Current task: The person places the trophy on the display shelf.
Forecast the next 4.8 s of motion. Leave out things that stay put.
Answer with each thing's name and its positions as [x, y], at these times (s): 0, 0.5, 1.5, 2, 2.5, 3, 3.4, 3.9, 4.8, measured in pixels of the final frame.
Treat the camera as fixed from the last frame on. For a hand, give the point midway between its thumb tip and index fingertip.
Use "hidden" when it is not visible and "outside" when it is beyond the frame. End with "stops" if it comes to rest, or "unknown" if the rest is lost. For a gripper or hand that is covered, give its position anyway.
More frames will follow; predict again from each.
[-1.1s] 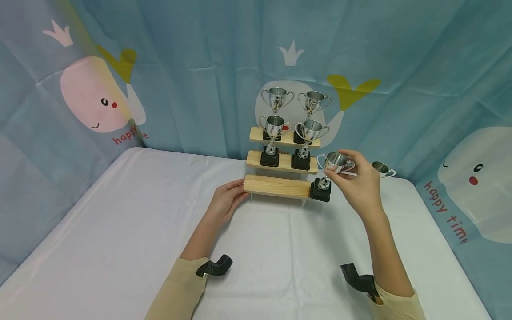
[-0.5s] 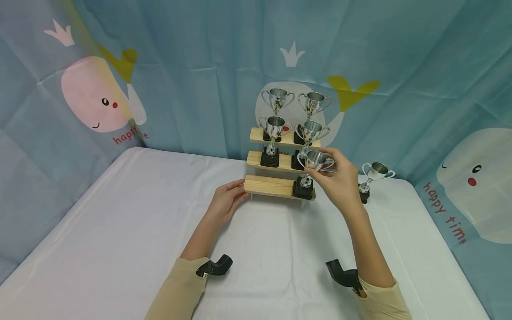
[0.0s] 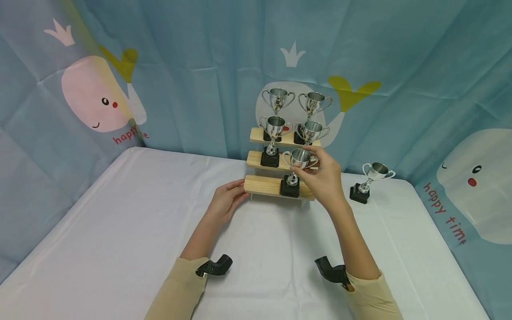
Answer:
small silver trophy with black base: [295, 172] [282, 170] [269, 169] stops
right hand: [293, 158] [279, 154] [264, 154] [264, 154] [270, 155] [290, 159] [311, 160] [334, 161] [370, 168]

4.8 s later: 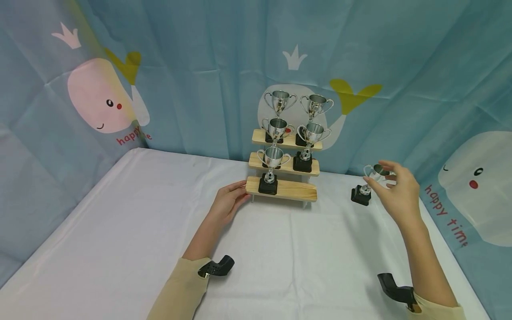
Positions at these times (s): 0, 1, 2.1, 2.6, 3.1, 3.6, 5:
small silver trophy with black base: [370, 183] [370, 183] [371, 184] [372, 187] [366, 188] [354, 187] [313, 176]
right hand: [371, 170] [381, 168] [376, 170] [376, 172] [370, 173] [358, 171] [316, 158]

